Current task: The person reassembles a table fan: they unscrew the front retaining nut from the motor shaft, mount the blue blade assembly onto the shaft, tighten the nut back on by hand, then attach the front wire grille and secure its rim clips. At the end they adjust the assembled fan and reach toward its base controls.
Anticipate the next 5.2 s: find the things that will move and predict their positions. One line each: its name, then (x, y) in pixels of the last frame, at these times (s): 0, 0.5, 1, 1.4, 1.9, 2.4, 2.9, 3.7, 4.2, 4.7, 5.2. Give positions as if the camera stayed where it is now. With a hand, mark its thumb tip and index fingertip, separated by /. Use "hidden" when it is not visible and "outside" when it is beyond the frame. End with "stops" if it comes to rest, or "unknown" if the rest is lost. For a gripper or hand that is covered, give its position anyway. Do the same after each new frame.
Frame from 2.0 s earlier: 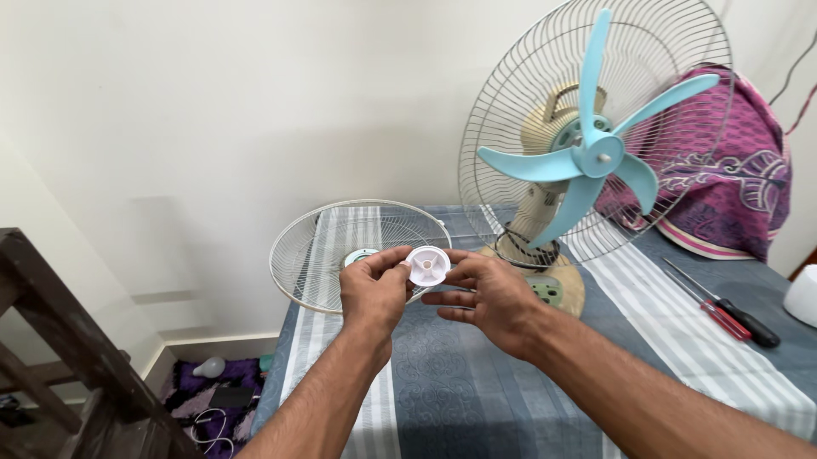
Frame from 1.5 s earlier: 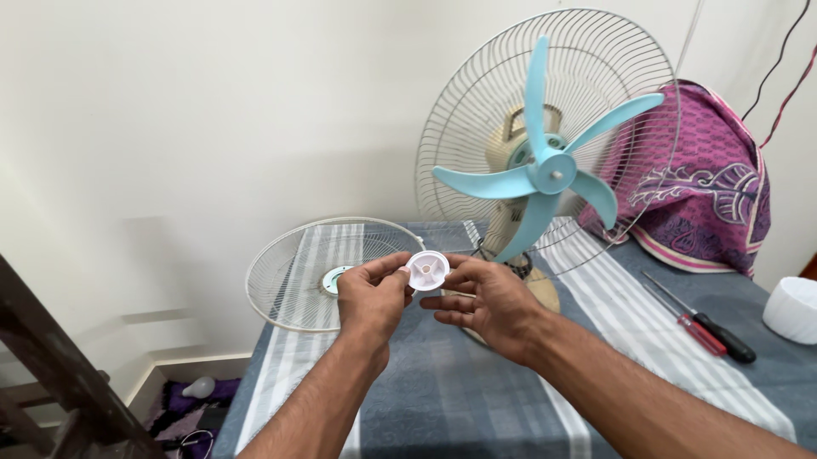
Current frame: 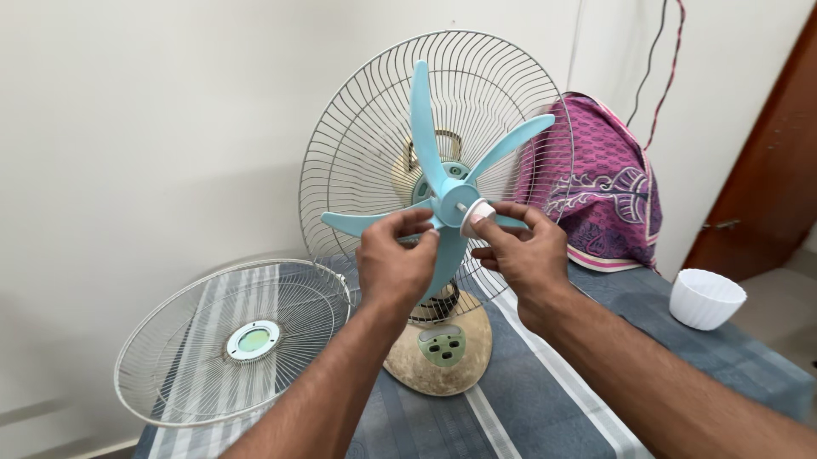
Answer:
white plastic retaining nut: (477, 218) (468, 210) (463, 209) (464, 208) (460, 205) (462, 207) (463, 208) (462, 206) (460, 204) (461, 206) (465, 211)
left hand: (433, 232)/(426, 213) (438, 198)/(421, 182) (466, 220)/(418, 188) (469, 220)/(420, 185) (465, 221)/(419, 187) (469, 215)/(418, 186) (466, 221)/(417, 186) (469, 225)/(419, 185) (464, 221)/(418, 186) (467, 223)/(417, 187) (472, 220)/(419, 186)
right hand: (475, 220)/(492, 210) (454, 223)/(485, 201) (460, 220)/(472, 191) (461, 224)/(486, 192) (469, 225)/(454, 197) (456, 223)/(477, 190) (457, 220)/(479, 196) (465, 233)/(462, 193) (461, 236)/(458, 200) (460, 229)/(480, 195) (460, 231)/(486, 199)

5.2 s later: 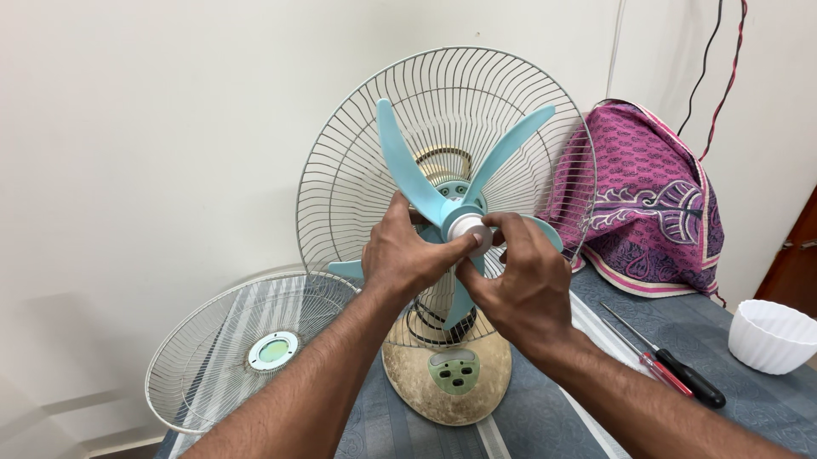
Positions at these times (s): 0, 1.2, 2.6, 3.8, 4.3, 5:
right hand: (462, 255)/(491, 222) (464, 257)/(476, 211) (461, 248)/(490, 217) (472, 254)/(453, 229) (462, 249)/(492, 221) (458, 254)/(498, 216)

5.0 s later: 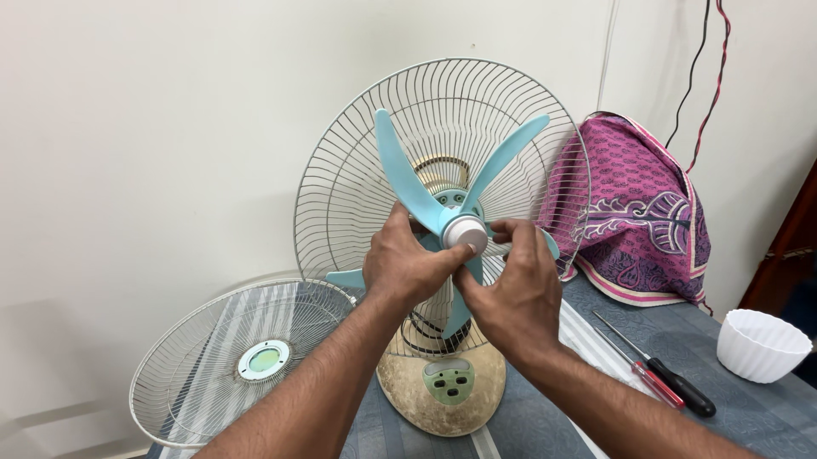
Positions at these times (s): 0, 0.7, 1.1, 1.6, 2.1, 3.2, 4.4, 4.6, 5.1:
right hand: (456, 263)/(497, 225) (465, 262)/(445, 238) (460, 258)/(489, 230) (456, 266)/(439, 239) (465, 257)/(485, 225) (476, 260)/(462, 229) (468, 259)/(449, 234) (456, 264)/(507, 221) (475, 259)/(462, 228)

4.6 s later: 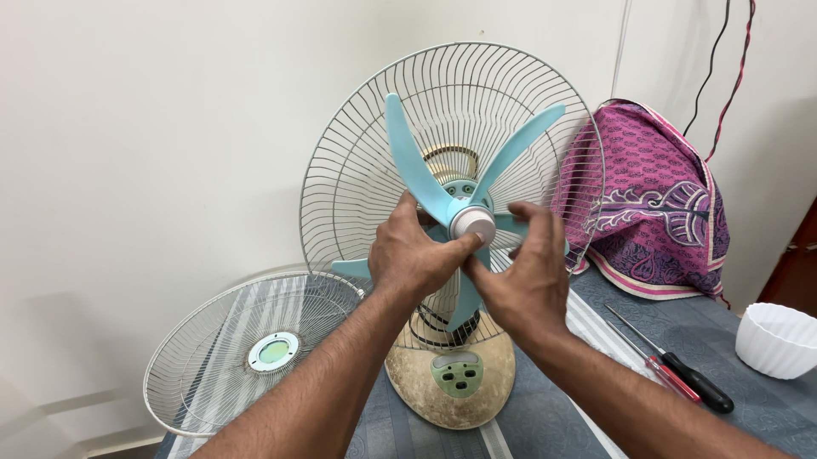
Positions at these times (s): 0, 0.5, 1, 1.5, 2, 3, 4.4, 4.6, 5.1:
right hand: (464, 256)/(517, 212) (484, 251)/(470, 219) (465, 260)/(510, 218) (478, 246)/(457, 227) (465, 245)/(504, 214) (464, 245)/(496, 216) (474, 255)/(460, 227) (460, 253)/(509, 211) (480, 239)/(462, 223)

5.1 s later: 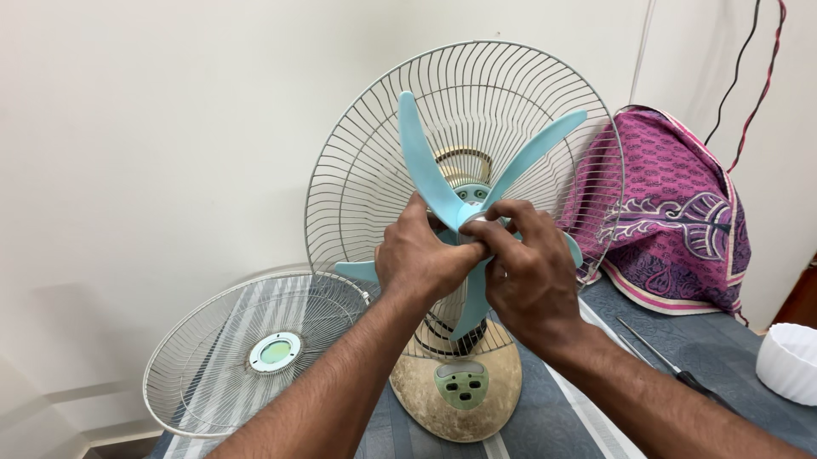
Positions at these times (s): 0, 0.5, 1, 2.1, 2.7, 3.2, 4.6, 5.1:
left hand: (484, 249)/(444, 208) (489, 252)/(444, 212) (489, 247)/(446, 213) (447, 212)/(444, 216) (453, 208)/(447, 210) (451, 209)/(443, 211) (459, 214)/(448, 211) (443, 244)/(430, 228)
right hand: (491, 246)/(473, 229) (475, 254)/(515, 227) (476, 254)/(498, 221) (466, 254)/(488, 232) (473, 224)/(510, 237) (469, 228)/(507, 233) (471, 233)/(514, 228) (473, 246)/(512, 235)

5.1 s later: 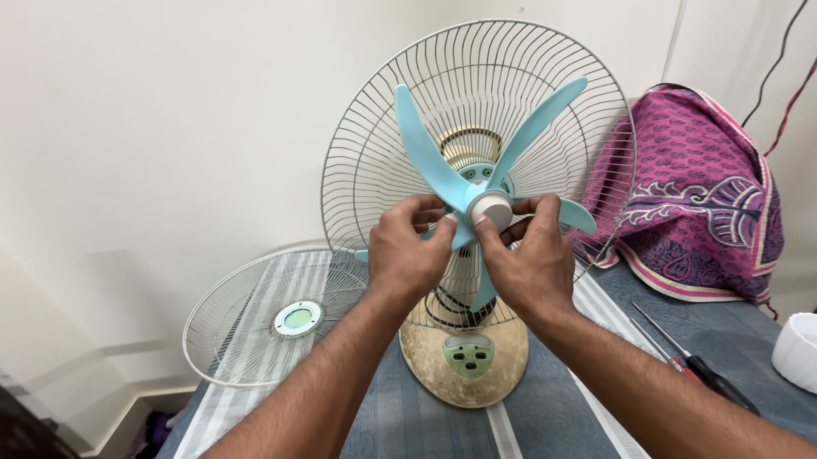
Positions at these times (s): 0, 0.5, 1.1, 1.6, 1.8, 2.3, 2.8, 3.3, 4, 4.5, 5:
left hand: (450, 219)/(440, 204) (431, 277)/(431, 270) (319, 335)/(322, 330) (266, 351)/(265, 350) (248, 357)/(240, 352) (222, 375)/(218, 382) (220, 370)/(210, 372) (215, 376)/(213, 375) (217, 376)/(222, 377) (317, 369)/(336, 342) (314, 387)/(339, 355)
right hand: (480, 222)/(519, 213) (472, 274)/(485, 278) (361, 319)/(377, 321) (339, 335)/(355, 338) (349, 331)/(367, 335) (376, 355)/(382, 360) (362, 359)/(372, 361) (355, 366)/(357, 374) (366, 364)/(364, 375) (365, 358)/(371, 364) (366, 367)/(367, 374)

